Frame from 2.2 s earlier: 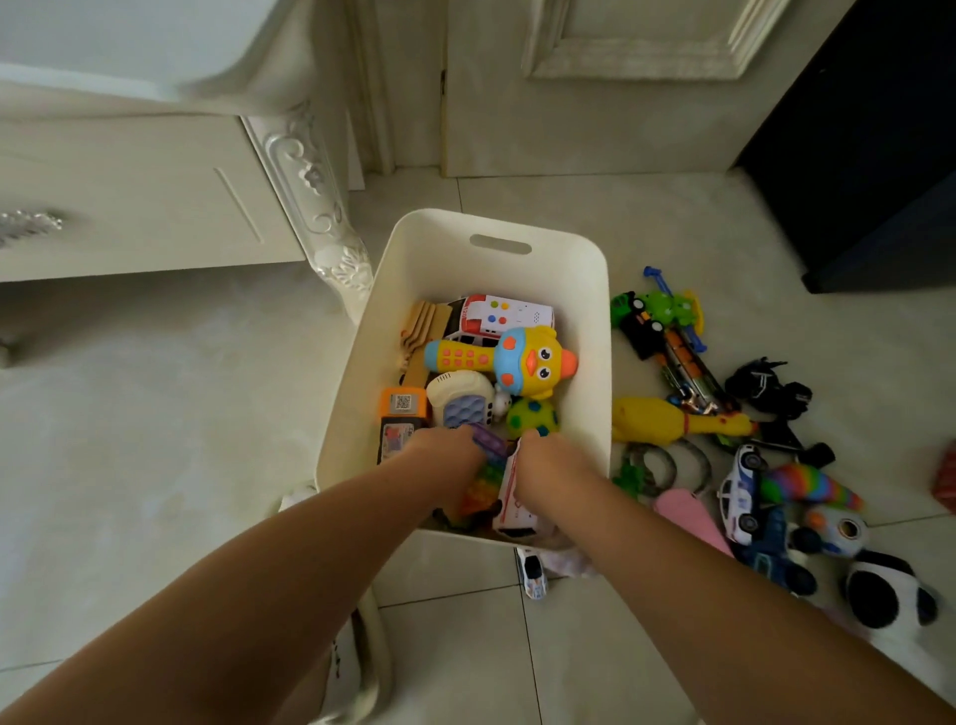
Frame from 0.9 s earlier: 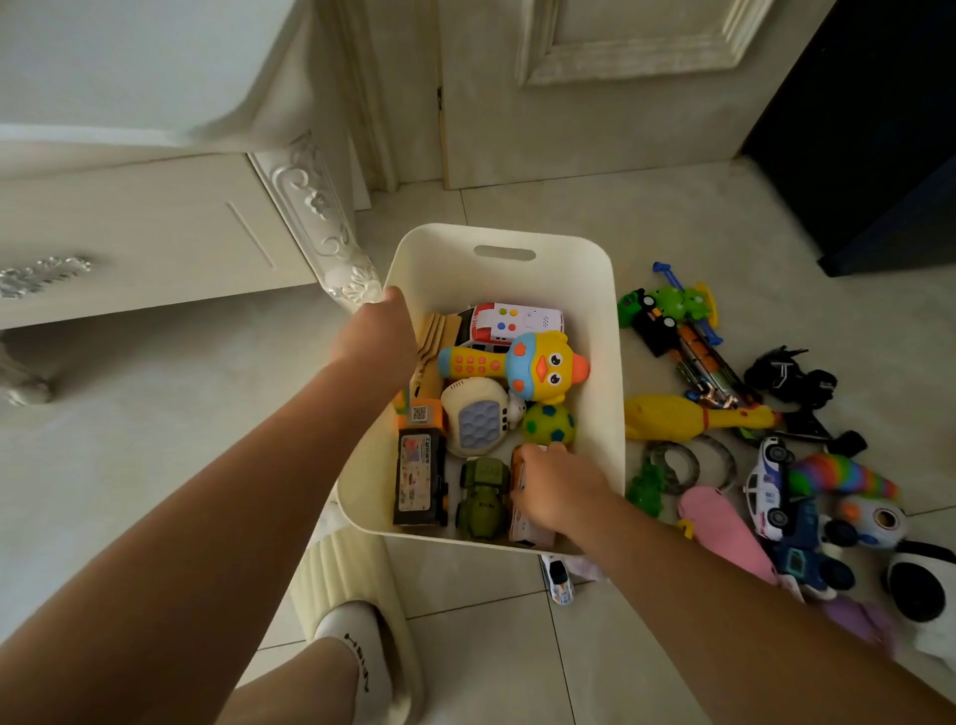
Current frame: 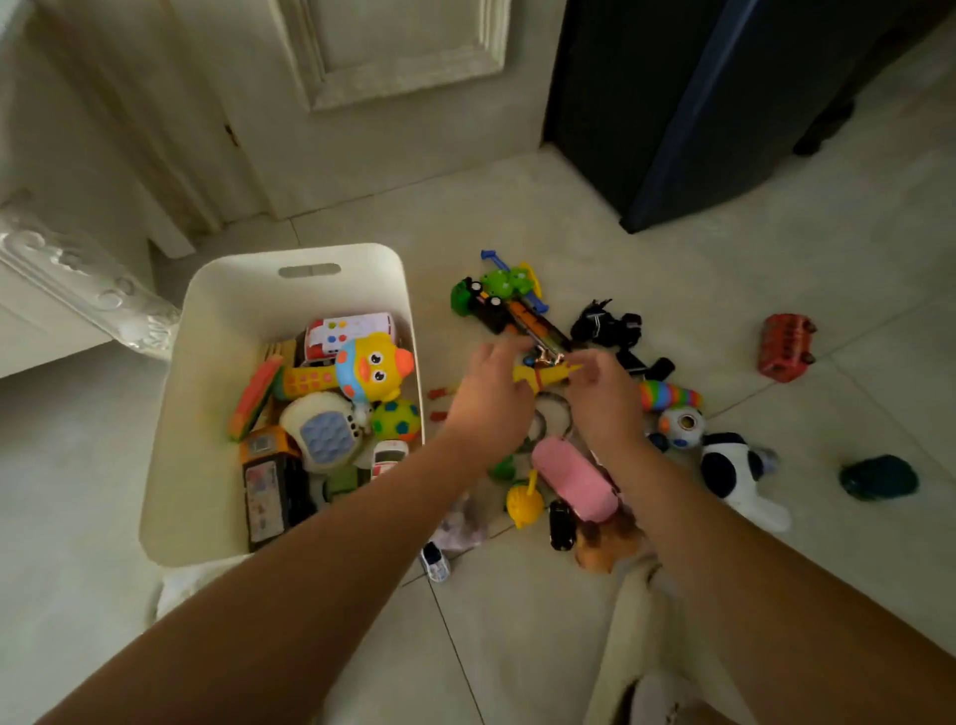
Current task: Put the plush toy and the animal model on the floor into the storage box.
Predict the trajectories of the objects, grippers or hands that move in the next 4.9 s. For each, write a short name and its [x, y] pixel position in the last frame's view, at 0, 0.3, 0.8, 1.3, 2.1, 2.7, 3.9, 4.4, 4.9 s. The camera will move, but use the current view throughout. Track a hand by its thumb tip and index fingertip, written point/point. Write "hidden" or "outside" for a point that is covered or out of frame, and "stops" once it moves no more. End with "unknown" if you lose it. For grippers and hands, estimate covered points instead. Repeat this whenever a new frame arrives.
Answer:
pink toy game console: [575, 478] [575, 478] [588, 489] [580, 496] [584, 464] [564, 440] [55, 339] [142, 369] [194, 381]
white toy police car: [600, 422] [600, 422] [597, 407] [592, 430] [646, 418] [632, 427] [317, 413] [300, 504] [307, 503]
blue toy dump truck: [625, 468] [625, 468] [625, 468] [625, 468] [640, 478] [604, 469] [146, 382] [213, 414] [248, 428]
left hand: [520, 391]/[533, 350] [549, 469]/[541, 441] [556, 474]/[571, 432] [560, 476]/[553, 462] [559, 457]/[555, 454] [557, 439]/[551, 444] [40, 373]/[135, 350] [111, 398]/[194, 382] [169, 400]/[221, 396]
right hand: [588, 379]/[573, 370] [634, 446]/[634, 439] [582, 428]/[616, 391] [587, 426]/[612, 400] [616, 408]/[623, 426] [602, 422]/[620, 425] [265, 416]/[308, 398] [279, 484]/[299, 462] [261, 360]/[250, 384]

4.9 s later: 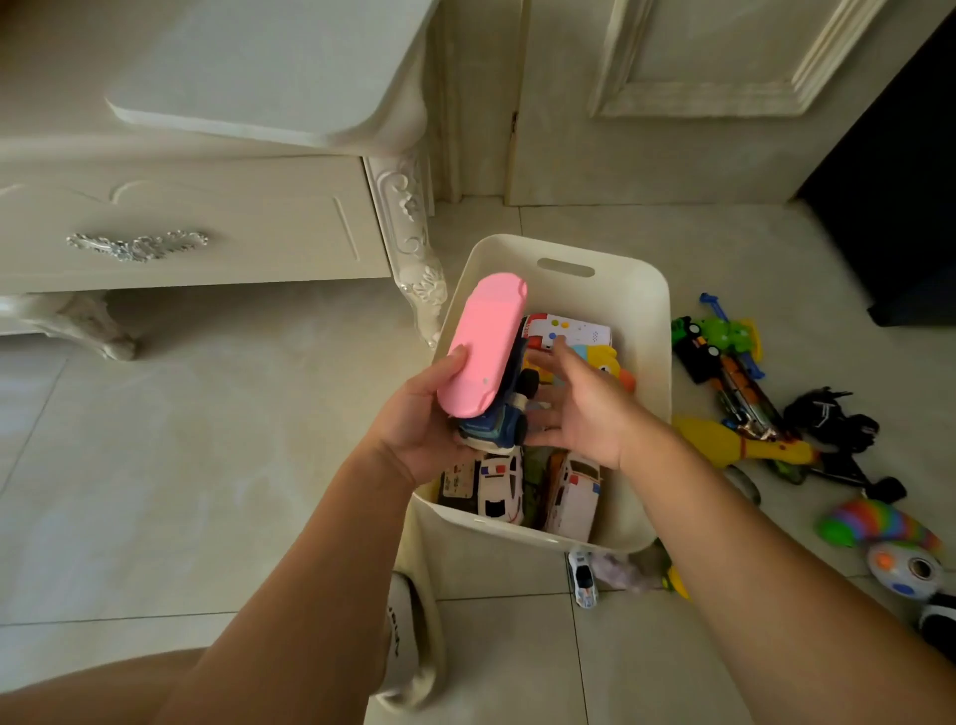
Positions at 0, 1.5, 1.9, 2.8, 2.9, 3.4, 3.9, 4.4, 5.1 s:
rainbow pop-it toy: hidden [486, 363] [486, 363] [489, 357] [499, 350] [480, 366] stops
pink toy game console: [482, 344] [473, 458] [456, 459] [455, 457] [461, 462] stops
blue toy dump truck: [503, 401] [546, 453] stops
brown capybara toy: [765, 655] [765, 655] [765, 655] [765, 655] [765, 655] [765, 655] [744, 643] [773, 625] [712, 615]
yellow and green rattle ball: [677, 580] [677, 580] [677, 580] [677, 580] [677, 580] [677, 580] [695, 581] [681, 577] [700, 575]
left hand: [474, 357]/[502, 367] [462, 364]/[471, 357] [463, 374]/[469, 363] [477, 370]/[486, 362] [509, 366]/[518, 358] [793, 562]/[788, 543] [684, 584]/[704, 538] [694, 577]/[674, 568] [714, 577]/[702, 588]
right hand: [541, 346]/[516, 362] [490, 460]/[492, 439] [458, 461]/[471, 455] [486, 412]/[475, 406] [536, 381]/[511, 374] [833, 567]/[807, 543] [755, 636]/[754, 616] [768, 596]/[782, 624] [704, 588]/[725, 593]

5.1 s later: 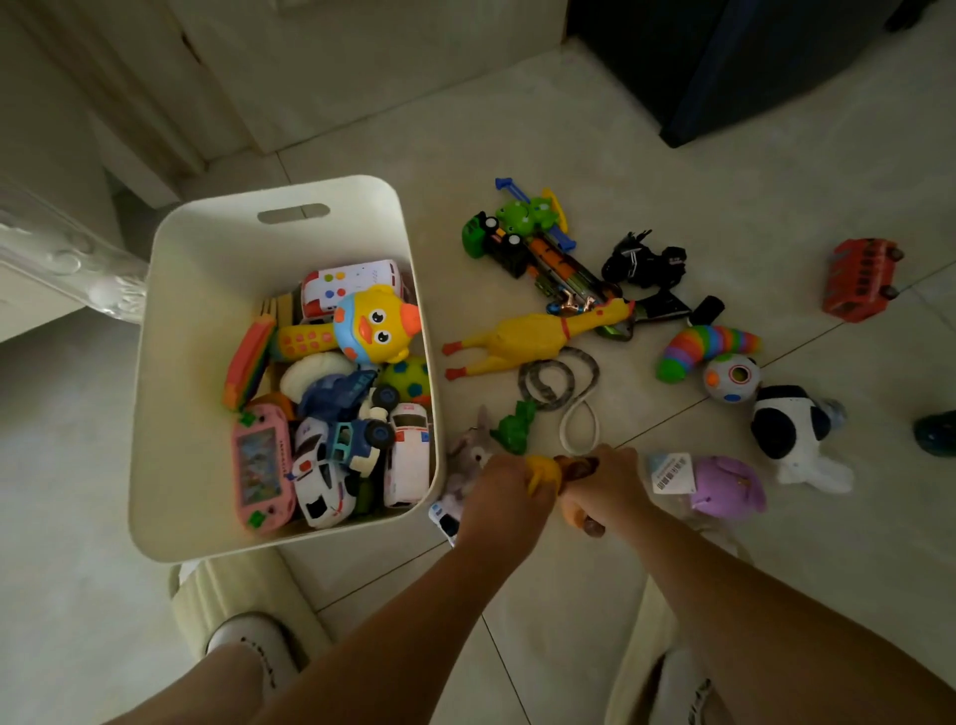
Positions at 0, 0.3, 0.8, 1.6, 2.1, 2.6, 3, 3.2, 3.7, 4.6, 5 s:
brown capybara toy: [583, 496] [596, 413] [320, 353] [272, 380] [262, 267] [264, 289] stops
yellow and green rattle ball: [542, 475] [543, 412] [243, 387] hidden hidden hidden [260, 442] stops
green toy plane figure: [515, 426] [515, 426] [515, 426] [515, 426] [515, 426] [515, 426] [515, 426] [518, 423] [526, 417] [595, 445] [581, 400]
purple plush toy with tag: [724, 487] [724, 487] [724, 487] [724, 487] [724, 487] [724, 487] [724, 487] [724, 487] [724, 487] [700, 470] [617, 432]
left hand: [546, 475]/[531, 494] [545, 408]/[527, 431] [215, 388]/[213, 413] [289, 416]/[266, 374] [254, 405]/[248, 376] [259, 397]/[260, 374] [380, 323]/[404, 300] [534, 362]/[560, 345] [528, 441]/[520, 400] [605, 427]/[604, 432] [581, 385]/[626, 396]
right hand: [560, 481]/[582, 474] [578, 378]/[563, 384] [300, 332]/[316, 321] [242, 340]/[294, 346] [252, 270]/[278, 246] [286, 285]/[284, 270] [482, 229]/[438, 223] [589, 307]/[568, 299] [633, 430]/[637, 413] [663, 477]/[687, 451] [633, 381]/[621, 418]

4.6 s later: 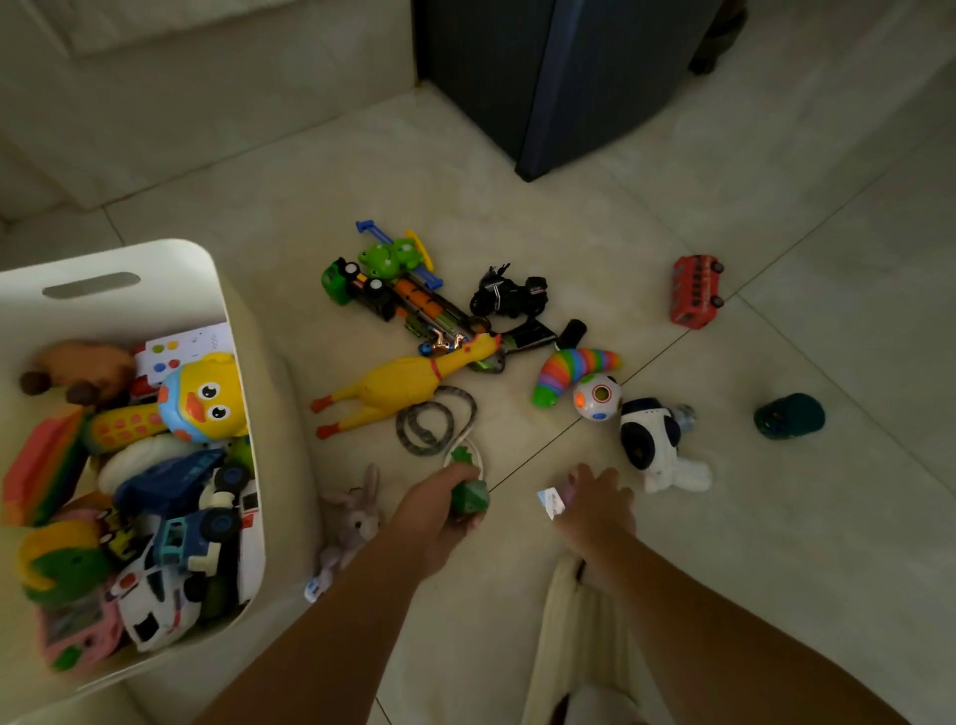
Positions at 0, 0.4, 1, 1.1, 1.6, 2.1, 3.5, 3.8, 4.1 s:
green toy plane figure: [468, 490] [438, 451] [420, 451] [420, 459] [424, 445] [237, 472] outside outside outside
purple plush toy with tag: [574, 495] [472, 481] [460, 476] [461, 485] [466, 474] [331, 509] outside outside [53, 559]
rainbow slug toy: [572, 368] [572, 368] [568, 368] [568, 367] [543, 398] [419, 330] [64, 442] stops
white ball with colored dots: [596, 396] [596, 396] [572, 409] [564, 410] [541, 473] hidden [234, 457] [220, 473] hidden
left hand: [475, 470]/[476, 474] [439, 434]/[481, 440] [419, 432]/[459, 432] [418, 437]/[456, 434] [420, 428]/[471, 436] [224, 465]/[327, 421] outside outside outside
right hand: [545, 505]/[566, 475] [494, 420]/[492, 456] [567, 425]/[568, 348] [563, 426]/[555, 349] [503, 450]/[510, 404] [366, 426]/[379, 344] [134, 517]/[149, 453] [44, 461]/[80, 458] outside/[27, 526]

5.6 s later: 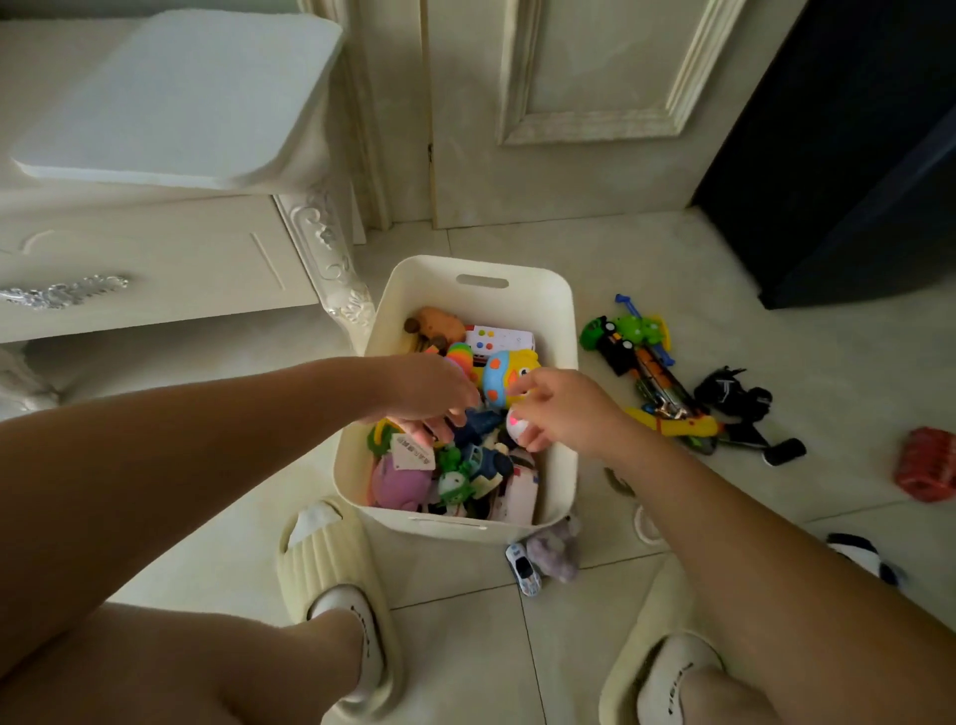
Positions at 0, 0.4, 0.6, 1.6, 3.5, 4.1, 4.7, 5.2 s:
lilac plush rabbit: [554, 550] [554, 550] [554, 550] [661, 491] [434, 384] [445, 406] [459, 401] [471, 397]
small white toy car: [523, 568] [523, 568] [535, 558] [592, 508] hidden hidden hidden [436, 381]
yellow rubber chicken: [631, 427] [631, 427] [631, 427] [631, 427] [490, 342] [463, 324] [437, 346] [415, 365]
left hand: [467, 402]/[482, 407] [617, 554]/[601, 557] [572, 600]/[548, 593] [605, 514]/[609, 517] [410, 358]/[429, 354] [416, 383]/[432, 393] unknown
right hand: [532, 406]/[518, 394] [658, 471]/[647, 462] [649, 547]/[632, 531] [631, 504]/[638, 497] [494, 334]/[488, 355] [457, 354]/[470, 300] unknown

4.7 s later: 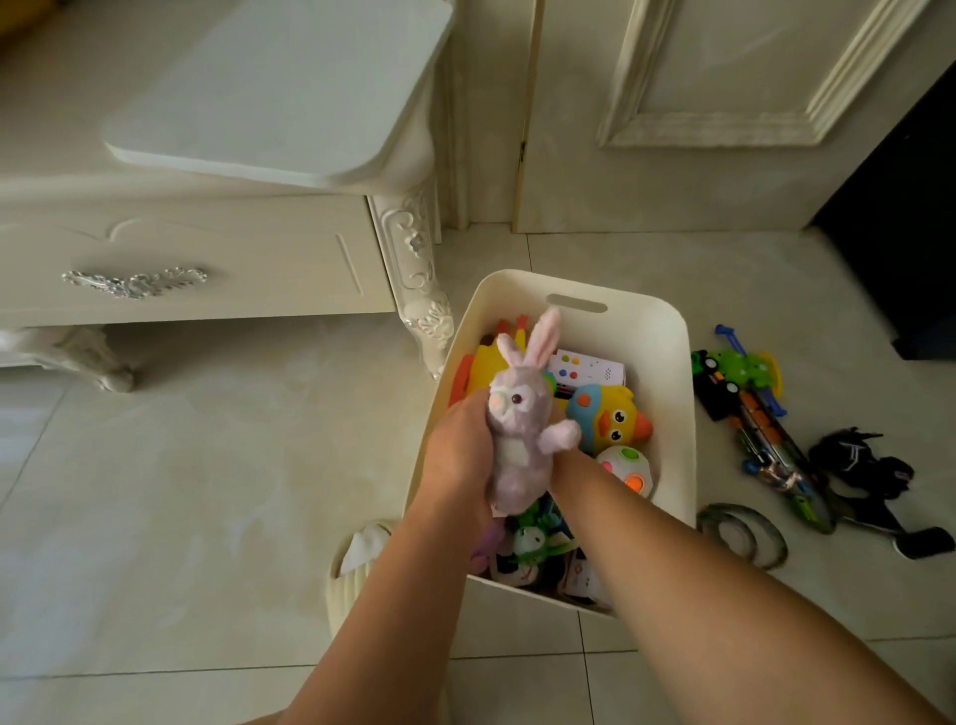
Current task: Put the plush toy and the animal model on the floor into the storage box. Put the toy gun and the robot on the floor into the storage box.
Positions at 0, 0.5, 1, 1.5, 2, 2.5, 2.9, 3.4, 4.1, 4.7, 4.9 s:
lilac plush rabbit: [542, 444] [556, 441] [581, 351] stops
small white toy car: hidden [519, 418] [525, 421] [554, 451] [568, 453] [582, 455] [582, 455] [582, 455] [582, 455] [582, 455] hidden
yellow rubber chicken: [521, 370] [498, 388] stops
coiled gray rubber snake: [741, 538] [741, 538] [741, 538] [741, 538] [741, 538] [741, 538] [755, 545] [736, 550] [816, 532] [669, 400] [529, 423]
orange and dark toy gun: [781, 462] [781, 462] [781, 462] [781, 462] [781, 462] [781, 462] [781, 462] [788, 445] [794, 480] [787, 348] [640, 402]

